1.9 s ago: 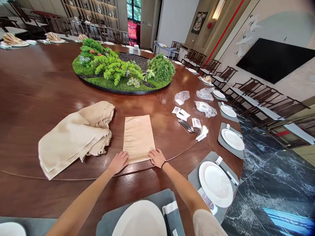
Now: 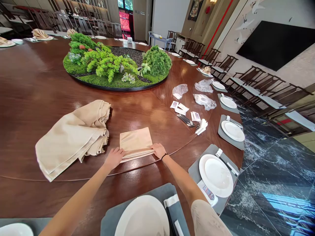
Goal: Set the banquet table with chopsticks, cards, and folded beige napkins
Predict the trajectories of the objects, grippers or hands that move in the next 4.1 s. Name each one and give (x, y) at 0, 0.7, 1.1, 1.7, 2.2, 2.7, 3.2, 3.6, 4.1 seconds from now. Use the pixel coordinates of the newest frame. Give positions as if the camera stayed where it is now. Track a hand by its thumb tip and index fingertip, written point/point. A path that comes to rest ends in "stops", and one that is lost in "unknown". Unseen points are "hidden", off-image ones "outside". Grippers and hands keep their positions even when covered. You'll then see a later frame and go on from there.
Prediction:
left hand: (121, 157)/(125, 156) (128, 157)/(129, 153) (124, 154)/(126, 151) (135, 159)/(136, 155) (135, 159)/(139, 151) (122, 156)/(126, 153) (119, 157)/(121, 155) (131, 156)/(130, 153) (124, 154)/(127, 151)
right hand: (153, 151)/(151, 150) (150, 148)/(147, 147) (150, 146)/(148, 146) (151, 149)/(151, 144) (155, 149)/(153, 142) (151, 149)/(148, 148) (152, 148)/(148, 146) (149, 145)/(146, 142) (148, 145)/(146, 144)

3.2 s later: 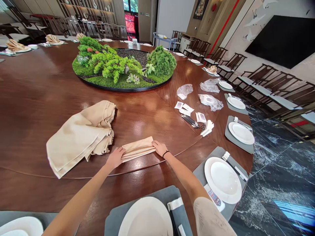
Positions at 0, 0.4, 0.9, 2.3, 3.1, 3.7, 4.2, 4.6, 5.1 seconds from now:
beige cloth napkin: (138, 149) (138, 147) (139, 147) (135, 161) (140, 162) (136, 164) (135, 162) (139, 164) outside
left hand: (123, 157)/(126, 155) (135, 157)/(134, 153) (128, 154)/(131, 151) (133, 163)/(129, 152) (140, 163)/(136, 160) (132, 159)/(132, 157) (135, 165)/(133, 169) (139, 168)/(136, 165) outside
right hand: (156, 149)/(152, 147) (153, 146)/(150, 142) (152, 146)/(150, 145) (141, 166)/(137, 163) (145, 160)/(141, 162) (136, 157)/(137, 160) (141, 158)/(140, 156) (155, 177)/(154, 174) outside/(85, 234)

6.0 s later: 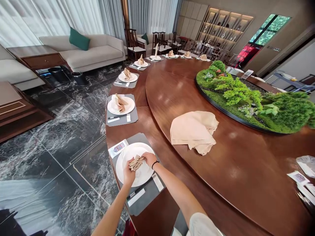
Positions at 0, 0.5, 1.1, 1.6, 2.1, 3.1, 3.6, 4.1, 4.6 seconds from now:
beige cloth napkin: hidden hidden (192, 129) (235, 145) outside hidden hidden hidden hidden
left hand: (136, 167)/(135, 158) (135, 167)/(134, 163) (127, 174)/(125, 169) unknown
right hand: (144, 158)/(141, 158) (144, 158)/(142, 159) (180, 141)/(180, 137) unknown

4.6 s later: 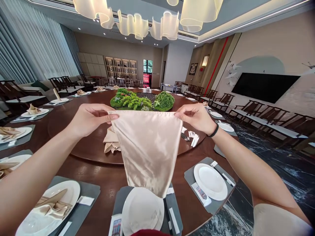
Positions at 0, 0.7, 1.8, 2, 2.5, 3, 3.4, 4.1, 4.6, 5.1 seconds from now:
beige cloth napkin: (148, 147) (150, 141) stops
left hand: (118, 117)/(116, 115) (141, 115)/(141, 115) (139, 155)/(140, 154) (140, 154)/(143, 152) (142, 155)/(143, 154) (145, 157)/(150, 155) (141, 154)/(143, 154) (139, 151)/(144, 150) (149, 153)/(151, 151) (149, 154)/(151, 152)
right hand: (178, 116)/(177, 119) (163, 116)/(161, 115) (160, 152)/(159, 151) (153, 153)/(151, 148) (159, 156)/(158, 151) (160, 151)/(160, 150) (158, 154)/(155, 152) (159, 148)/(157, 149) (160, 151)/(159, 149) (161, 148)/(161, 147)

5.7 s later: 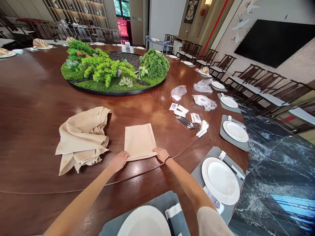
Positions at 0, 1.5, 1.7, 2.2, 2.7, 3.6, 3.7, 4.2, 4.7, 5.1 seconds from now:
beige cloth napkin: (140, 142) (140, 156) (139, 156) (140, 154) (141, 156) (133, 164) (133, 166) (135, 167) (131, 169) (133, 167)
left hand: (125, 160)/(129, 158) (124, 165)/(125, 163) (124, 163)/(125, 160) (136, 163)/(138, 156) (122, 165)/(134, 160) (131, 167)/(128, 156) (131, 169)/(129, 157) (133, 171)/(133, 169) (124, 164)/(125, 163) (131, 169)/(133, 167)
right hand: (156, 154)/(152, 153) (156, 157)/(156, 157) (156, 154)/(155, 153) (150, 158)/(149, 150) (153, 147)/(151, 144) (137, 169)/(134, 166) (139, 166)/(137, 167) (140, 168)/(139, 170) (131, 164)/(134, 165) (136, 161)/(136, 163)

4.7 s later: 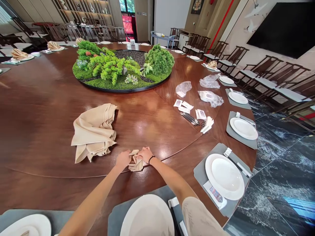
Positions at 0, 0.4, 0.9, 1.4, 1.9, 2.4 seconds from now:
beige cloth napkin: (136, 161) (138, 160) (138, 162) (192, 182) (227, 181) (227, 181)
left hand: (130, 156)/(131, 155) (137, 161)/(138, 159) (138, 165)/(134, 162) (193, 186)/(194, 183) (224, 182)/(222, 176) (220, 173)/(219, 173)
right hand: (137, 157)/(139, 158) (141, 155)/(141, 157) (154, 164)/(153, 159) (195, 196)/(197, 185) (235, 188)/(235, 184) (234, 189)/(246, 181)

